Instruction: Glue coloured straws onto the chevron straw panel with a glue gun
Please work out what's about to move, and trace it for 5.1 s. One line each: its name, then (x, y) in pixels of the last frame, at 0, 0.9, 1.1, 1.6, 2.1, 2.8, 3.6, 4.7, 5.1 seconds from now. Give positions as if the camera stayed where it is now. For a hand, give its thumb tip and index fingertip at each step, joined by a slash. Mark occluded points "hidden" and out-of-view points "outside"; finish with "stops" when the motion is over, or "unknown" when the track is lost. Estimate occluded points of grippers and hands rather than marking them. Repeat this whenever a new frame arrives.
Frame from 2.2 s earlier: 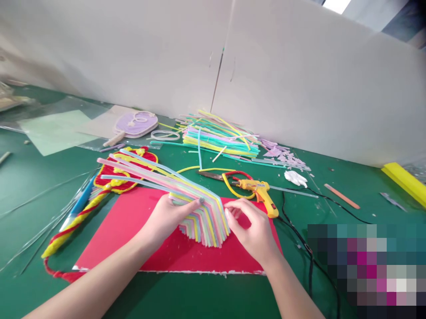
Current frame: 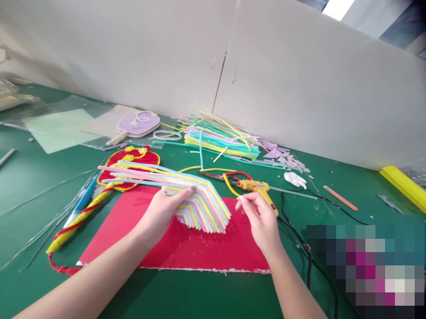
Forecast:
pastel chevron straw panel: (198, 200) (199, 204) (200, 203) (199, 203) (197, 199) (194, 197) (195, 207) (201, 192) (202, 208)
yellow glue gun: (260, 189) (260, 189) (260, 189) (260, 189) (260, 189) (258, 190) (280, 193) (286, 202) (286, 202)
left hand: (196, 187)/(196, 186) (199, 190)/(197, 189) (198, 190)/(197, 189) (198, 189)/(197, 187) (195, 187)/(194, 184) (193, 185)/(193, 182) (198, 190)/(196, 189) (187, 190)/(190, 183) (186, 209)/(190, 197)
right hand: (244, 199)/(240, 204) (232, 208)/(230, 215) (242, 200)/(243, 217) (227, 211)/(228, 219) (227, 211)/(226, 212) (251, 195)/(250, 194) (281, 190)/(284, 187) (230, 187)/(232, 186) (252, 186)/(264, 179)

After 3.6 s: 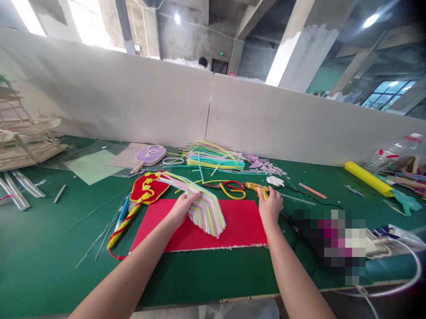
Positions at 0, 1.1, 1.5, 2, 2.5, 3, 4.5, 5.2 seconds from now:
pastel chevron straw panel: (203, 206) (206, 196) (208, 209) (207, 213) (206, 214) (206, 214) (205, 209) (208, 208)
left hand: (204, 193)/(203, 194) (197, 194)/(197, 191) (197, 207)/(198, 202) (199, 211)/(202, 204) (197, 199)/(196, 197) (198, 199)/(197, 195) (202, 198)/(199, 193) (201, 195)/(199, 192)
right hand: (261, 188)/(265, 186) (224, 188)/(227, 189) (240, 187)/(249, 182) (242, 187)/(241, 183) (233, 187)/(233, 189) (235, 186)/(236, 189) (213, 199)/(211, 209) (220, 192)/(219, 190)

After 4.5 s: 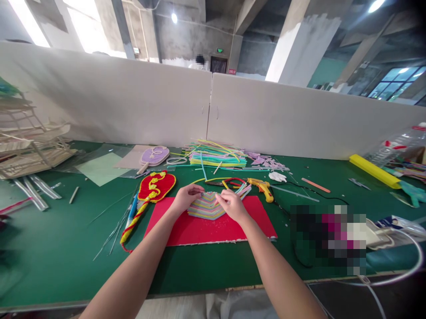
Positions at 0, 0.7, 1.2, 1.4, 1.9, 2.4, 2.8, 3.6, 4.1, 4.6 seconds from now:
pastel chevron straw panel: (209, 206) (211, 204) (217, 199) stops
pink straw: hidden hidden hidden hidden hidden hidden hidden hidden (230, 136) (239, 192)
left hand: (205, 195)/(203, 191) (205, 192)/(202, 189) (206, 196)/(204, 192) (206, 199)/(205, 193) (202, 193)/(200, 198) (207, 196)/(207, 201) (207, 199)/(208, 204) (201, 198)/(205, 201) (197, 191)/(200, 196) (209, 212)/(212, 213)
right hand: (216, 195)/(215, 205) (223, 189)/(221, 187) (225, 188)/(225, 190) (227, 187)/(226, 189) (223, 192)/(223, 194) (224, 176)/(223, 179) (220, 152)/(220, 148) (224, 147)/(226, 146) (242, 132)/(238, 131) (236, 204)/(225, 196)

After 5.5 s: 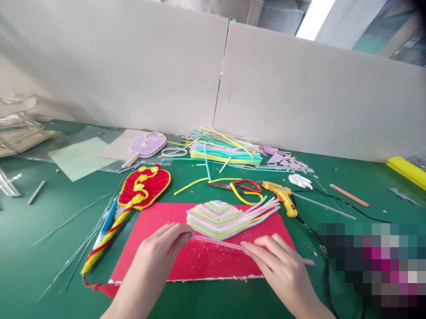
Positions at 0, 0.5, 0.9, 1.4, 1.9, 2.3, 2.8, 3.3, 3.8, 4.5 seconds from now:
pink straw: (248, 249) (253, 248) (243, 238) (247, 253) (251, 242) (251, 244) (251, 246) (246, 247) (240, 250) (243, 247)
left hand: (186, 234)/(192, 236) (191, 238)/(191, 245) (182, 235)/(182, 238) (191, 242)/(193, 246) (199, 223)/(205, 230) (220, 257)/(234, 247) (308, 287)/(317, 291) (227, 306)/(231, 262) (221, 302)/(211, 246) (222, 297)/(211, 244)
right hand: (254, 249)/(244, 244) (259, 248)/(251, 246) (265, 241)/(261, 242) (241, 254)/(237, 252) (242, 239)/(237, 238) (240, 240)/(235, 241) (238, 241)/(233, 240) (237, 246)/(232, 245) (235, 248)/(231, 249) (236, 245)/(231, 245)

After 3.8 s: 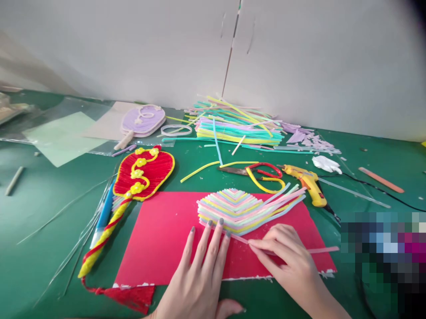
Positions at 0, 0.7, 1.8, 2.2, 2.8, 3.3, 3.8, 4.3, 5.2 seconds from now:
pink straw: (265, 248) (267, 244) (264, 237) (264, 238) (263, 238) (263, 239) (261, 236) (259, 226) (258, 226)
left hand: (246, 308)/(229, 242) (246, 301)/(228, 239) (239, 295)/(231, 239) (239, 292)/(231, 239) (240, 292)/(232, 240) (240, 293)/(232, 240) (240, 291)/(233, 239) (241, 294)/(233, 239) (238, 289)/(232, 239)
right hand: (257, 245)/(253, 246) (258, 241)/(253, 241) (253, 237)/(247, 236) (251, 237)/(246, 237) (252, 240)/(245, 239) (256, 244)/(244, 238) (255, 244)/(243, 239) (253, 239)/(243, 239) (277, 225)/(268, 223)

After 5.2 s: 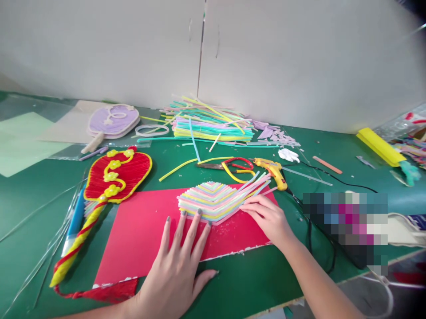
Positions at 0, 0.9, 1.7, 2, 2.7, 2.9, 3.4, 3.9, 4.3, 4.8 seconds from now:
pastel chevron straw panel: (214, 201) (214, 201) (214, 201) (214, 201) (216, 201) (218, 203) (220, 204) (214, 189) stops
yellow glue gun: (273, 169) (272, 168) (314, 164) (308, 163) (269, 197) (278, 196) (287, 200) (286, 209) (272, 212) (266, 212)
left hand: (216, 268)/(210, 227) (216, 267)/(211, 226) (189, 199)/(191, 194) (181, 197)/(181, 195) (197, 202)/(191, 195) (202, 203)/(192, 199) (208, 219)/(212, 204) (214, 213)/(215, 199) stops
right hand: (247, 209)/(240, 209) (273, 169)/(275, 175) (301, 178)/(313, 167) (298, 177)/(298, 167) (266, 207)/(266, 197) (270, 207)/(271, 197) (275, 212)/(278, 201) (259, 217)/(277, 204) (256, 218)/(265, 207) (254, 218)/(261, 207)

